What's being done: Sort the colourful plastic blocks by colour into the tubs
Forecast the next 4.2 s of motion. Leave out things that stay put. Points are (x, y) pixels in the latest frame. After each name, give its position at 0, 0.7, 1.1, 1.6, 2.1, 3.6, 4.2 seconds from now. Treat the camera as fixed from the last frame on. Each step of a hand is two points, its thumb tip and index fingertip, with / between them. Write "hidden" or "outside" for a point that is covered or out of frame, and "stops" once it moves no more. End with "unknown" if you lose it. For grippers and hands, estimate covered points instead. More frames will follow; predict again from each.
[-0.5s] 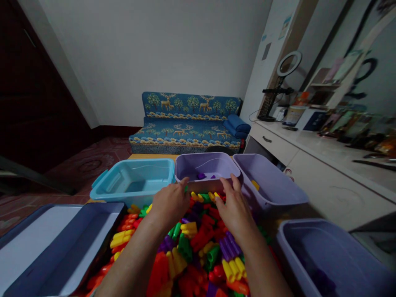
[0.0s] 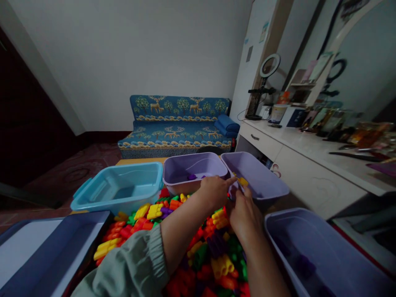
green tube blocks: hidden hidden hidden hidden hidden (179, 244) (159, 271)
left hand: (227, 191)/(236, 177) (226, 199)/(233, 184) (155, 200)/(160, 184) (162, 220)/(162, 201) (174, 199)/(178, 192) (178, 260)/(178, 220) outside/(149, 256)
right hand: (230, 200)/(232, 192) (232, 201)/(232, 198) (215, 202)/(217, 192) (199, 210)/(200, 196) (206, 198)/(202, 184) (190, 256)/(185, 226) (181, 282)/(180, 261)

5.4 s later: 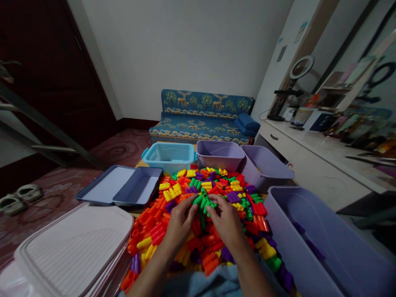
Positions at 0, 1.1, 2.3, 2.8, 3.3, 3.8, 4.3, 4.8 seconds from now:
orange tube blocks: hidden hidden hidden hidden (190, 204) (209, 209) (205, 213) (200, 213)
left hand: (197, 205)/(199, 196) (196, 200)/(198, 201) (187, 211)/(197, 198) (185, 204)/(194, 197) (188, 200)/(190, 193) (161, 203)/(166, 199) (151, 217)/(155, 201) (196, 222)/(193, 201)
right hand: (210, 207)/(207, 198) (209, 202)/(209, 195) (221, 198)/(218, 194) (211, 211)/(206, 201) (199, 211)/(200, 197) (204, 210)/(205, 203) (201, 214)/(201, 204) (206, 209)/(204, 204)

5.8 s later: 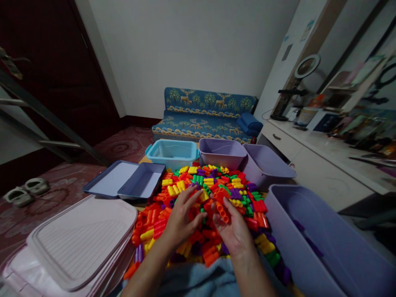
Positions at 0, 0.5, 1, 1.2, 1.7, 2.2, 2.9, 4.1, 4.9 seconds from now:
orange tube blocks: (222, 208) (289, 198) (298, 222) (302, 232) stops
left hand: (203, 212)/(204, 192) (205, 221)/(208, 204) (204, 220)/(207, 204) (199, 210)/(204, 202) (192, 205)/(198, 201) (193, 206)/(199, 203) (193, 205)/(199, 203) (196, 203)/(196, 198) (199, 204)/(201, 198)
right hand: (222, 198)/(221, 196) (290, 196)/(291, 192) (278, 190)/(268, 184) (234, 188)/(234, 184) (208, 191)/(203, 183) (226, 181)/(223, 178) (218, 184)/(218, 180) (201, 202)/(203, 202) (195, 195)/(196, 194)

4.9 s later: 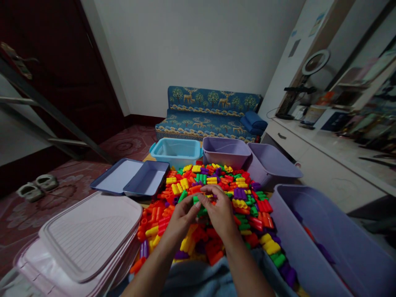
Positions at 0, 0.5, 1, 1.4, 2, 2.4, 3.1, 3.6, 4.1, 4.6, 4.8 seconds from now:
green tube blocks: (193, 202) (196, 203) (194, 201) (195, 200) (200, 185) (220, 155) (220, 165) hidden hidden hidden hidden
green tube block: hidden hidden hidden hidden hidden hidden hidden hidden (195, 165) (193, 166) (184, 150)
left hand: (204, 202)/(205, 196) (196, 196)/(197, 199) (195, 195)/(198, 201) (200, 200)/(199, 201) (204, 184)/(205, 188) (217, 159)/(217, 157) (213, 168)/(219, 163) (193, 165)/(191, 165) (190, 169)/(190, 168) (191, 166)/(190, 166) (187, 152)/(183, 155)
right hand: (200, 193)/(200, 192) (199, 199)/(193, 196) (200, 202)/(196, 196) (200, 204)/(196, 199) (206, 190)/(201, 185) (232, 157)/(229, 148) (233, 164)/(230, 159) (225, 157)/(220, 149) (202, 165)/(193, 159) (204, 165)/(195, 156) (207, 167)/(201, 157)

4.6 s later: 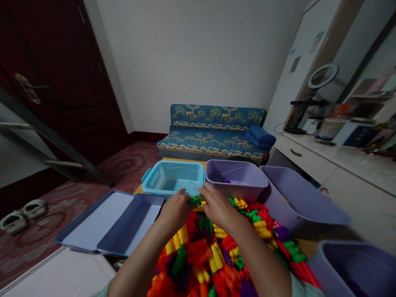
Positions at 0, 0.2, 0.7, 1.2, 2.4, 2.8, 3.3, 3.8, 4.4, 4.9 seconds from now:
green tube block: (195, 200) (184, 179) (178, 184) stops
bunch of green tube blocks: hidden hidden hidden (208, 223) (213, 242) (208, 247) (210, 249) (206, 251) stops
left hand: (192, 205)/(191, 204) (186, 186)/(181, 188) (206, 229)/(212, 218) (206, 228)/(213, 217) (208, 240)/(213, 223) (205, 268)/(209, 232) (201, 260)/(206, 227) (207, 268)/(210, 233) (207, 267)/(210, 233) (204, 269)/(207, 235)
right hand: (208, 204)/(197, 190) (212, 211)/(204, 194) (240, 238)/(234, 226) (239, 244)/(229, 232) (220, 250)/(220, 224) (218, 251)/(216, 235) (219, 253)/(219, 239) (209, 259)/(206, 236) stops

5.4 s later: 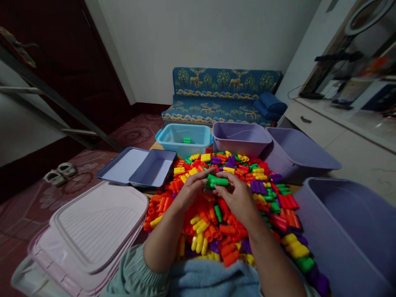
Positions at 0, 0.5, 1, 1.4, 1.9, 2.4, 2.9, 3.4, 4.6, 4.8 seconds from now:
bunch of green tube blocks: (217, 181) (218, 182) (204, 169) (197, 134) hidden hidden hidden hidden hidden hidden
orange tube block: hidden hidden hidden hidden hidden hidden (208, 177) (228, 172) (225, 171) (225, 174)
left hand: (210, 181)/(216, 168) (221, 189)/(219, 172) (210, 167)/(208, 163) (198, 137)/(188, 122) (206, 186)/(209, 177) (211, 193)/(214, 178) (211, 184)/(204, 175) (229, 178)/(226, 167) (224, 176)/(223, 175) (223, 175)/(220, 174)
right hand: (216, 186)/(215, 177) (220, 188)/(218, 178) (207, 178)/(206, 163) (195, 139)/(199, 126) (230, 186)/(227, 175) (220, 193)/(215, 177) (225, 184)/(222, 172) (228, 175)/(228, 169) (223, 179)/(228, 170) (224, 179)/(230, 175)

